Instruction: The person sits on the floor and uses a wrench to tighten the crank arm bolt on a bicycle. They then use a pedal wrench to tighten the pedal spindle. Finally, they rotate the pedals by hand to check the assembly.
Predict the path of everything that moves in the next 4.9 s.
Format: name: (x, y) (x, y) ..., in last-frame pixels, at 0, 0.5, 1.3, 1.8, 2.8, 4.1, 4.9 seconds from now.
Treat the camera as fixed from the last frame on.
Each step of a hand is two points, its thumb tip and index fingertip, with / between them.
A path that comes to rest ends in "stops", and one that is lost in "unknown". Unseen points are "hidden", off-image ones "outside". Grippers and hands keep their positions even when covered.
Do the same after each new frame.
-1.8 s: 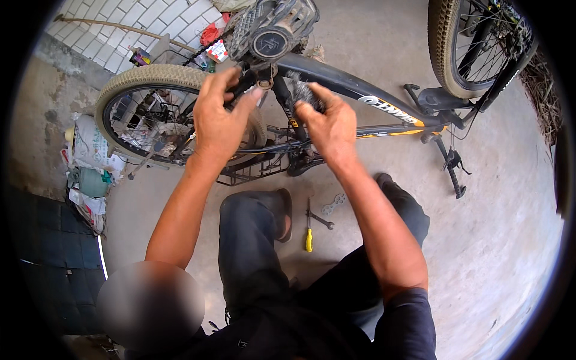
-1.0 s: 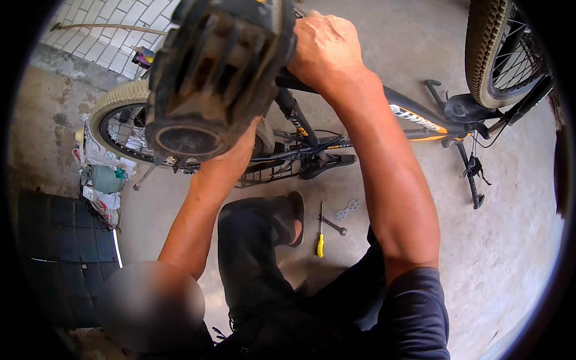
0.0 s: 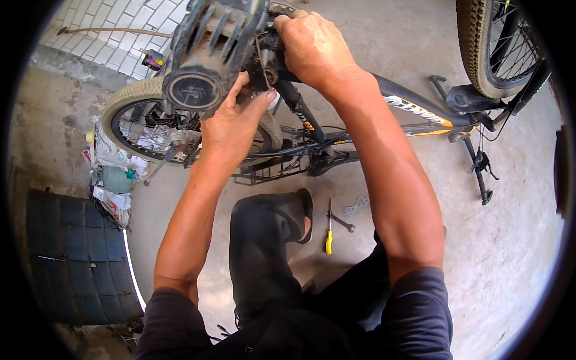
steel wool scrubber: (273, 40) (302, 28) (356, 15) (365, 63) hidden hidden (296, 75)
black bicycle pedal with crank arm: (212, 52) (216, 58) (204, 56) (222, 44) (209, 53) (216, 51) (265, 21)
left hand: (273, 96)/(263, 80) (275, 93)/(266, 77) (269, 93)/(260, 81) (269, 92)/(258, 80) (269, 94)/(259, 83) (268, 88)/(259, 78) (270, 129)/(259, 110)
right hand: (289, 41)/(288, 36) (289, 34)/(282, 34) (371, 22)/(373, 22) (377, 72)/(376, 59) (293, 49)/(289, 45) (279, 59)/(270, 46) (300, 86)/(293, 68)

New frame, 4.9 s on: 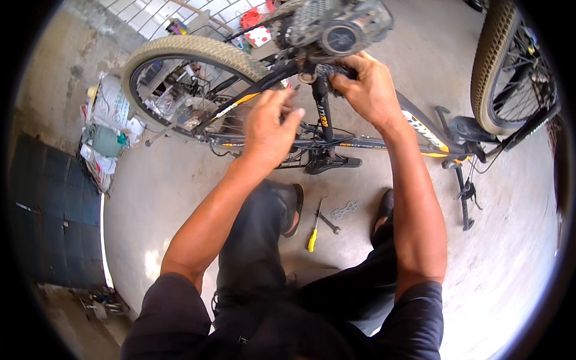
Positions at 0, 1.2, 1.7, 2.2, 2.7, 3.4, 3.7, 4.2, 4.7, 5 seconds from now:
steel wool scrubber: (335, 72) (273, 36) (282, 53) (292, 71) (278, 98) (280, 79) (273, 60) hidden hidden hidden
left hand: (299, 113)/(293, 94) (290, 51)/(263, 22) (291, 72)/(285, 52) (296, 74)/(286, 46) (289, 111)/(270, 84) (285, 100)/(275, 72) (273, 77)/(270, 48) (269, 75)/(278, 56) (266, 69)/(281, 53) (267, 65)/(276, 54)
right hand: (336, 82)/(333, 66) (333, 105)/(332, 109) (352, 93)/(350, 96) (358, 91)/(356, 94) (360, 94)/(357, 96) (358, 96)/(357, 99) stops

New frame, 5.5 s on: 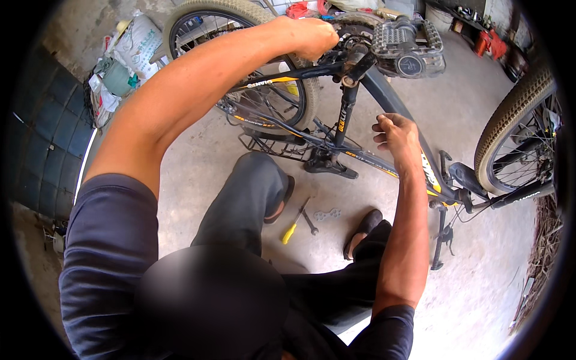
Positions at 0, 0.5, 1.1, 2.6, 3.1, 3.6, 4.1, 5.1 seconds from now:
steel wool scrubber: hidden hidden (334, 53) hidden (320, 124) (304, 151) (230, 151) (264, 214)
left hand: (309, 48)/(314, 47) (315, 52)/(321, 46) (321, 63)/(334, 48) (299, 73)/(302, 64) (321, 133)/(326, 113) (304, 162)/(309, 136) (241, 158)/(237, 134) (293, 207)/(298, 169)
right hand: (382, 114)/(379, 117) (381, 114)/(377, 117) (378, 115)/(374, 118) (394, 119)/(392, 122) (398, 123)/(394, 128) (418, 132)/(412, 133) (388, 183)/(388, 181) (353, 237)/(356, 230)

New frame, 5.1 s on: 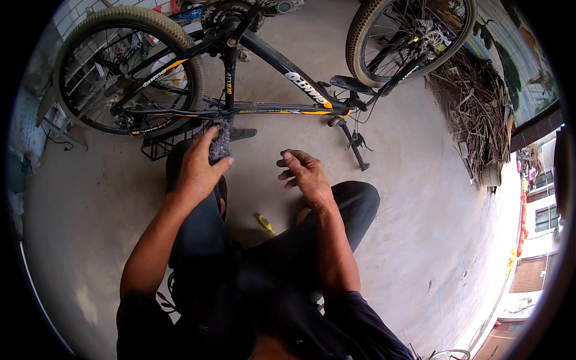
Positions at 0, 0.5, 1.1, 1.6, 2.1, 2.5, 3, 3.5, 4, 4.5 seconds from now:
steel wool scrubber: (220, 144) (295, 175) (296, 123) (298, 81) (299, 45) (299, 45) hidden hidden hidden hidden
black bicycle pedal with crank arm: (281, 5) (281, 5) (281, 5) (282, 1) (274, 12) (285, 27) (297, 57) (309, 74) (306, 24) (306, 24)
left hand: (227, 159)/(216, 126) (270, 182)/(269, 147) (199, 61)/(195, 43) outside (290, 0)/(279, 6) (299, 25)/(293, 20) (305, 55)/(298, 49) (325, 77)/(315, 70) (155, 29)/(156, 18) (137, 60)/(135, 49)
right hand: (285, 154)/(283, 154) (273, 185)/(281, 175) (280, 153)/(283, 152) (265, 164)/(270, 161) (258, 199)/(263, 203) (331, 192)/(331, 192) (399, 122)/(395, 126) outside outside (397, 5)/outside

